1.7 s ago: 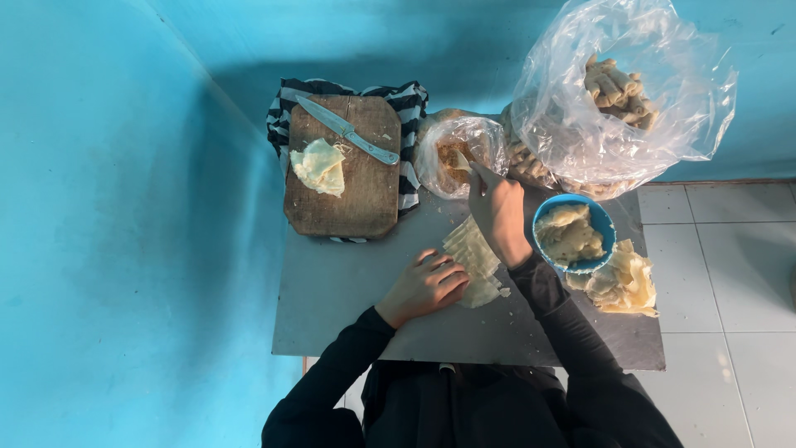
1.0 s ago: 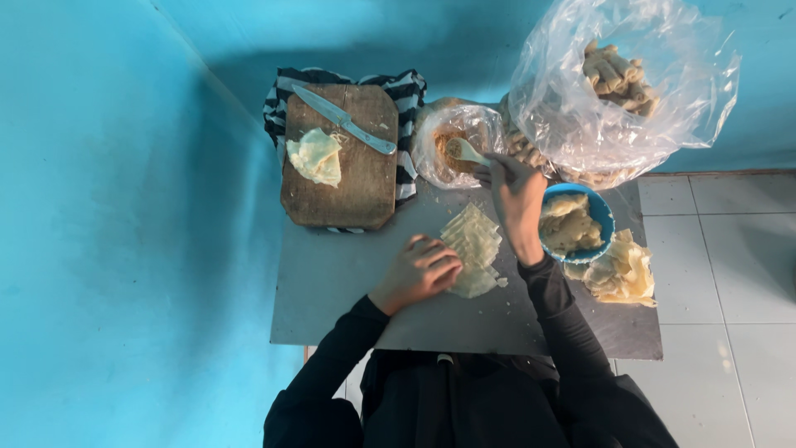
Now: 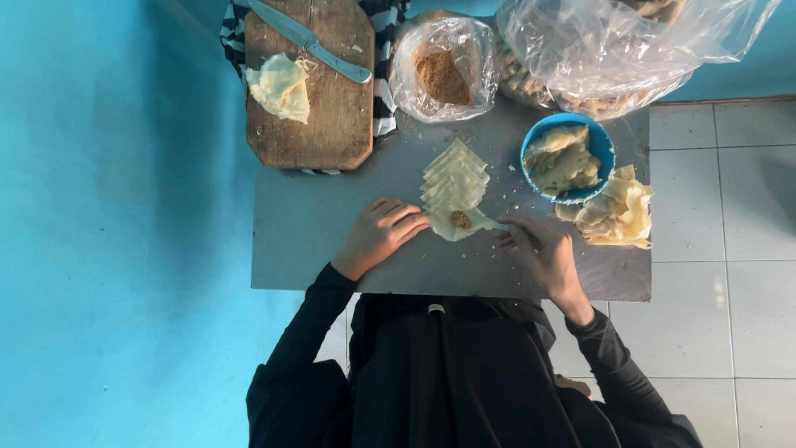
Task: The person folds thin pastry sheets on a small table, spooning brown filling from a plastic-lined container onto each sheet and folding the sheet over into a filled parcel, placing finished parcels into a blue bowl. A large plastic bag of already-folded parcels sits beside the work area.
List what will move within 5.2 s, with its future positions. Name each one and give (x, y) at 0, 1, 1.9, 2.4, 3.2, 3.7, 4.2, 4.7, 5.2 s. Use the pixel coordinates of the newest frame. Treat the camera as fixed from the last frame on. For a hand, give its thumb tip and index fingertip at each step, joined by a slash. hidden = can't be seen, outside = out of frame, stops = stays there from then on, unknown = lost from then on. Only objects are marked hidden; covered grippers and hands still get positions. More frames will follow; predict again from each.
small pale plastic spoon: (483, 221) (473, 226) (475, 210) (462, 98) stops
left hand: (424, 227)/(423, 220) (435, 223)/(429, 218) (433, 230)/(438, 217) (433, 236)/(449, 217) (432, 243)/(449, 221) (434, 244)/(448, 223) (432, 245)/(447, 224) stops
right hand: (515, 229)/(503, 217) (496, 269)/(489, 235) (516, 221)/(504, 205) (467, 132)/(480, 95) (479, 228)/(487, 220) (462, 231)/(471, 217) (462, 231)/(468, 220) (459, 243)/(458, 226) (459, 246)/(458, 228)

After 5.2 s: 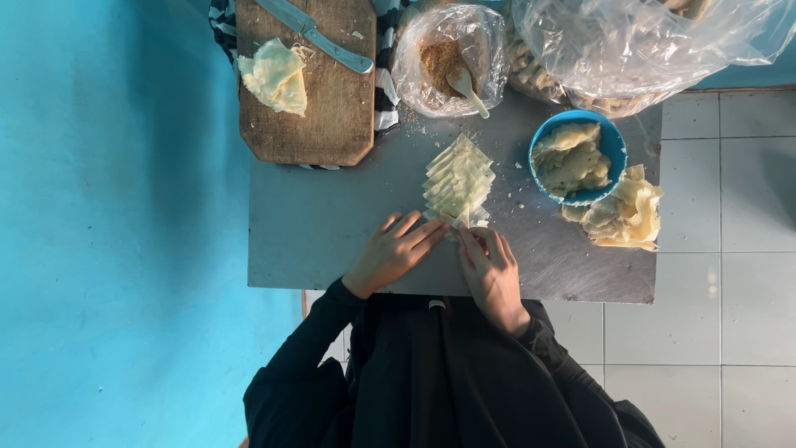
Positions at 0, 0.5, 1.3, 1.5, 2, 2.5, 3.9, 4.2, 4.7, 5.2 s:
thin pale pastry sheet: (455, 229) (455, 229) (457, 228) (458, 226) (455, 222) stops
left hand: (429, 245)/(445, 224) (427, 244)/(453, 221) (448, 247)/(449, 222) (448, 238)/(448, 220) (451, 240)/(448, 222) (452, 225)/(451, 216) (433, 237)/(448, 218) (437, 233)/(447, 217) (449, 213)/(448, 211) (438, 224)/(447, 206)
right hand: (463, 245)/(462, 227) (461, 247)/(461, 225) (486, 250)/(465, 233) (487, 250)/(467, 235) (477, 244)/(462, 224) (467, 221)/(465, 211) (477, 243)/(463, 218) (467, 232)/(462, 216) (465, 212)/(465, 202) (480, 229)/(463, 207)

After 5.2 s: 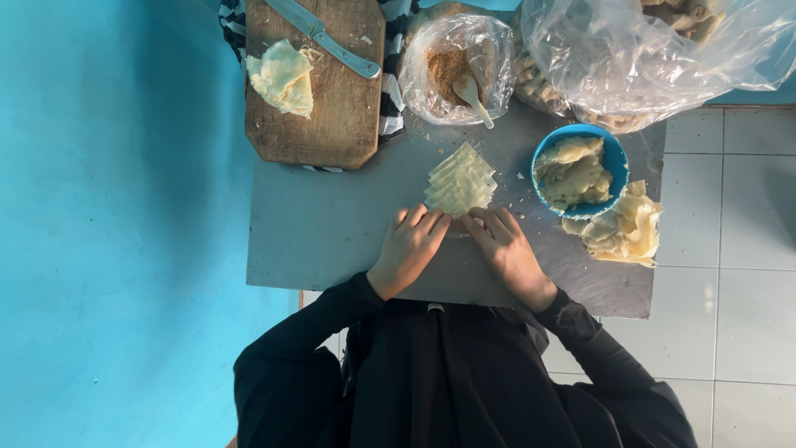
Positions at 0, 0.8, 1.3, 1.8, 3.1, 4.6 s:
small pale plastic spoon: (473, 100) (473, 100) (473, 100) (473, 100) (473, 100) (479, 79)
thin pale pastry sheet: (456, 224) (454, 214) (456, 215) (457, 200) (712, 47) hidden
left hand: (438, 230)/(447, 213) (444, 210)/(445, 203) (440, 225)/(450, 206) (440, 205)/(453, 190) (427, 238)/(421, 216) (436, 232)/(437, 211)
right hand: (480, 238)/(463, 215) (468, 214)/(464, 205) (477, 234)/(464, 208) (472, 207)/(467, 194) (722, 82)/(737, 61) (497, 83)/(488, 72)

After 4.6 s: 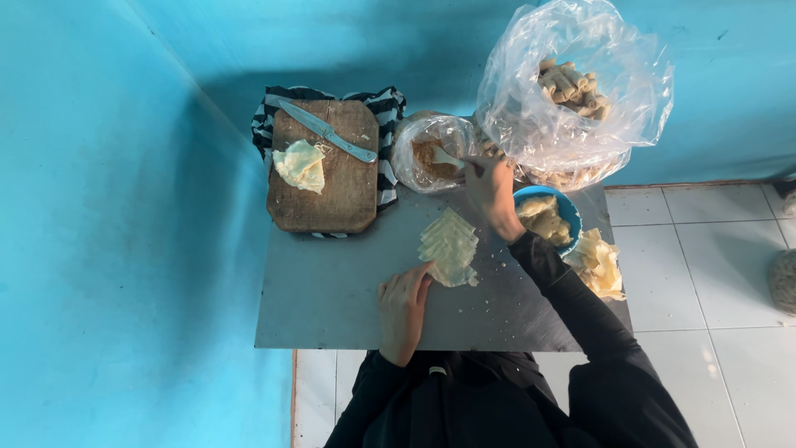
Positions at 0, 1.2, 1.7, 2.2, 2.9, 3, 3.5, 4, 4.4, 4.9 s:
small pale plastic spoon: (453, 159) (475, 265) (471, 270) (464, 280) (474, 271) (475, 272) (483, 249) (455, 176) stops
left hand: (431, 281)/(431, 261) (434, 272)/(432, 267) (439, 271)/(434, 268) (435, 280)/(431, 271) (439, 279)/(431, 265) (439, 280)/(431, 264) (431, 283)/(426, 254) (432, 281)/(432, 252) (438, 285)/(443, 247) (437, 285)/(439, 255)
right hand: (466, 162)/(459, 154) (510, 268)/(500, 259) (487, 281)/(484, 266) (484, 304)/(477, 290) (509, 283)/(501, 277) (511, 273)/(501, 269) (524, 254)/(513, 245) (469, 191)/(468, 172) (473, 276)/(481, 265) (462, 273)/(470, 264)

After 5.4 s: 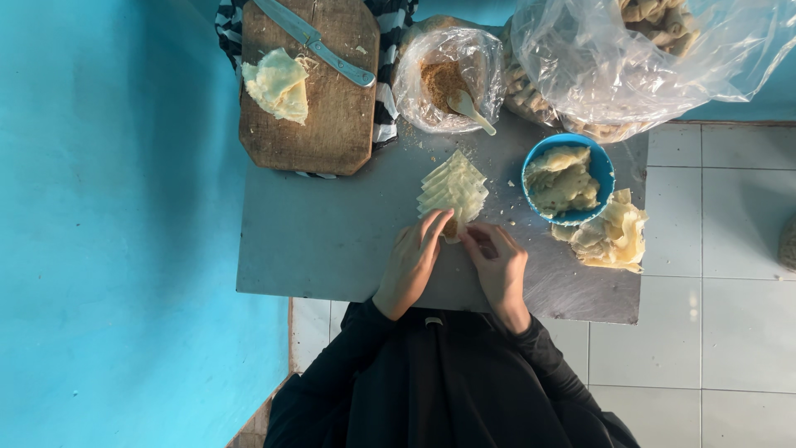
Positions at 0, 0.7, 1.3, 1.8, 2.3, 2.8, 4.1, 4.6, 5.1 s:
left hand: (436, 242)/(447, 209) (436, 246)/(444, 216) (438, 239)/(444, 219) (437, 245)/(448, 227) (426, 249)/(441, 229) (429, 245)/(444, 225) (436, 237)/(441, 224) (444, 227)/(440, 217) (443, 219)/(441, 211)
right hand: (464, 235)/(471, 223) (449, 238)/(452, 222) (462, 238)/(469, 233) (460, 235)/(465, 231) (455, 247)/(456, 229) (473, 258)/(458, 232) (461, 238)/(459, 223) (460, 224)/(457, 214) (465, 230)/(455, 211)

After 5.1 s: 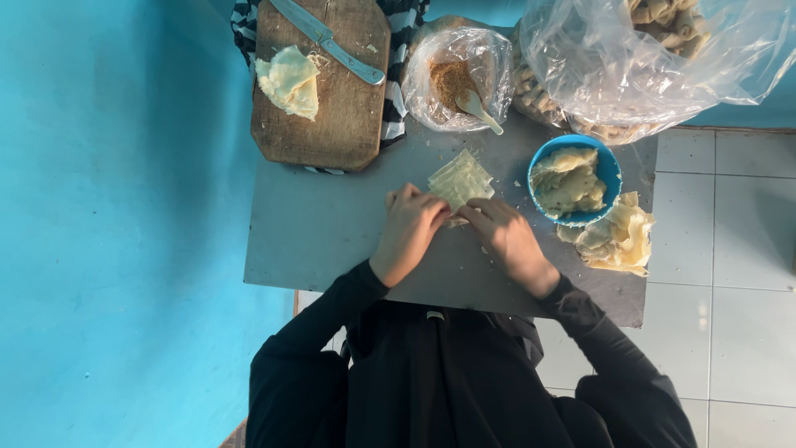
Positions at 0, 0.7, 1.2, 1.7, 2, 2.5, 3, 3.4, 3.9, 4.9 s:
thin pale pastry sheet: (454, 217) (454, 214) (454, 210) (457, 208) (455, 200) (456, 193) (470, 187) (474, 192) (478, 197) (693, 2)
left hand: (448, 217)/(447, 209) (450, 217)/(445, 209) (442, 219)/(451, 204) (452, 212)/(451, 199) (453, 207)/(452, 193) (448, 198)/(450, 183) (432, 213)/(429, 200) (427, 225)/(423, 210) (421, 224)/(426, 209) (430, 225)/(437, 205)
right hand: (470, 229)/(460, 210) (465, 216)/(465, 206) (469, 214)/(465, 200) (467, 213)/(467, 202) (469, 206)/(466, 195) (474, 213)/(463, 190) (470, 201)/(462, 181) (464, 192)/(463, 177) (467, 192)/(471, 178) (708, 6)/(695, 7)

